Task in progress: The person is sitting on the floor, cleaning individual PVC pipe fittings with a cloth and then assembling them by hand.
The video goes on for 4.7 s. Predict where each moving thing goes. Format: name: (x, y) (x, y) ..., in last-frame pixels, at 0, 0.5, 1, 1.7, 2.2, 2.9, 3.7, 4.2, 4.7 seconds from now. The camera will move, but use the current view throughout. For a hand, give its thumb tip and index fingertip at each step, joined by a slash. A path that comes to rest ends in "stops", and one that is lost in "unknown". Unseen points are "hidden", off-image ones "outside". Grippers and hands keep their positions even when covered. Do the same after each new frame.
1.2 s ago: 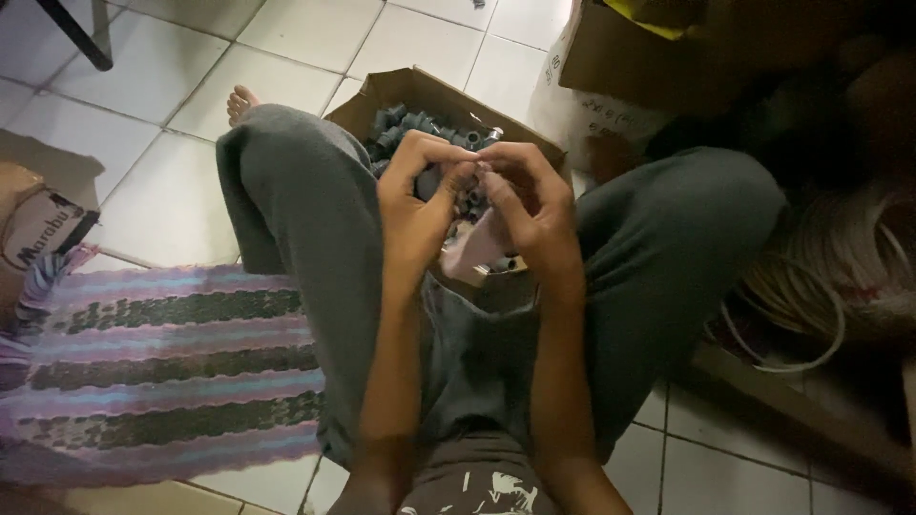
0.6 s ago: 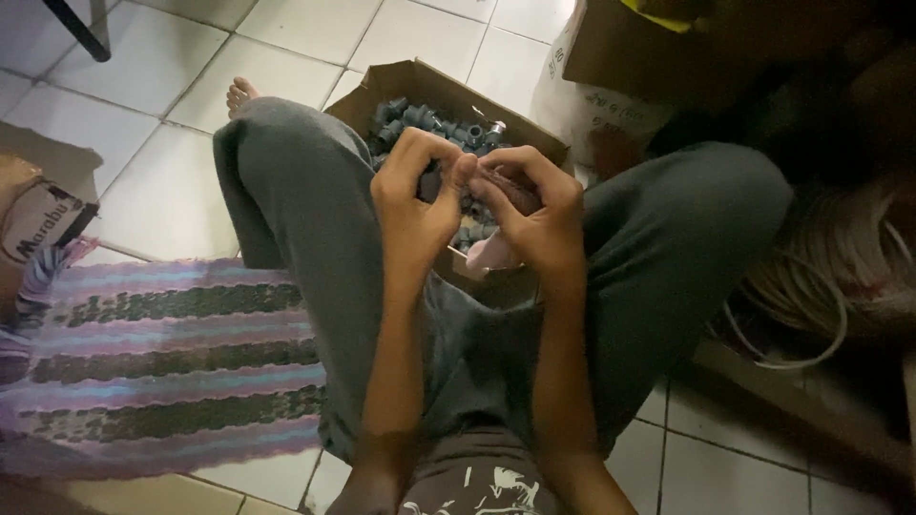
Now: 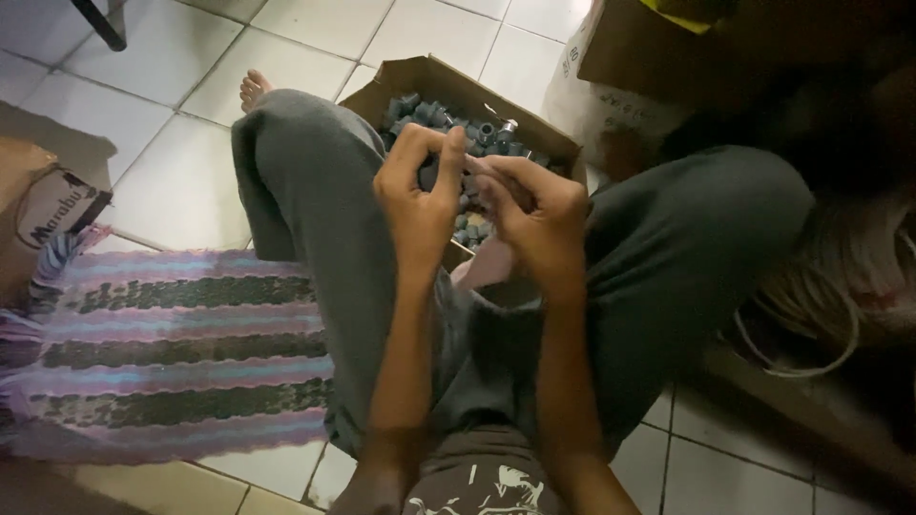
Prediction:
gray threaded PVC pipe fitting: (428, 172) (400, 154) (402, 151) (441, 162) (424, 157) (409, 151) (439, 147) (468, 150) (491, 141)
pink cloth: (490, 252) (483, 243) (474, 242) (471, 255) (457, 253) (457, 205) (467, 221) (484, 222) (493, 204)
left hand: (458, 127)/(465, 156) (360, 125)/(377, 101) (367, 130)/(363, 99) (419, 135)/(424, 118) (395, 130)/(399, 119) (406, 132)/(404, 119) (425, 134)/(409, 119) (475, 145)/(435, 113) (476, 144)/(442, 100)
right hand: (475, 178)/(472, 160) (467, 197)/(465, 203) (448, 208)/(455, 209) (467, 185)/(470, 200) (459, 182)/(454, 188) (440, 174)/(437, 161) (468, 172)/(472, 139) (492, 165)/(484, 153) (518, 155)/(504, 140)

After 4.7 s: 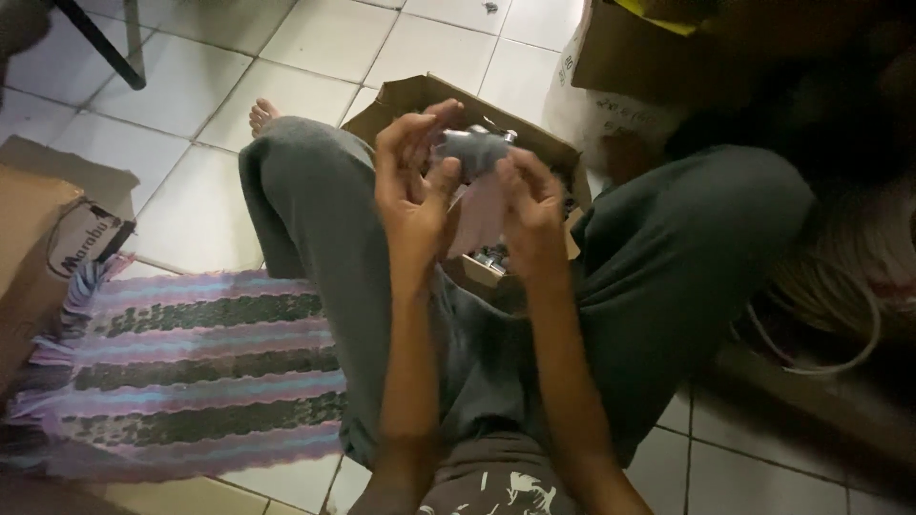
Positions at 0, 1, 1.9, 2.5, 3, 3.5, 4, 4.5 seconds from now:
gray threaded PVC pipe fitting: (474, 152) (517, 163) (509, 167) (621, 146) (476, 183) hidden hidden hidden
pink cloth: (479, 212) (562, 180) (561, 183) (381, 192) (324, 219) (220, 288) (295, 190) (445, 138)
left hand: (457, 155)/(423, 117) (404, 152)/(415, 159) (468, 165)/(463, 159) (303, 161)/(314, 165) (281, 232)/(240, 190) (151, 286)/(140, 252) (246, 229)/(202, 195) (407, 161)/(379, 126)
right hand: (503, 163)/(489, 150) (524, 188)/(551, 140) (528, 185)/(544, 144) (647, 172)/(670, 129) (476, 169)/(467, 159) (399, 245)/(376, 229) (394, 240)/(381, 231) (500, 219)/(507, 203)

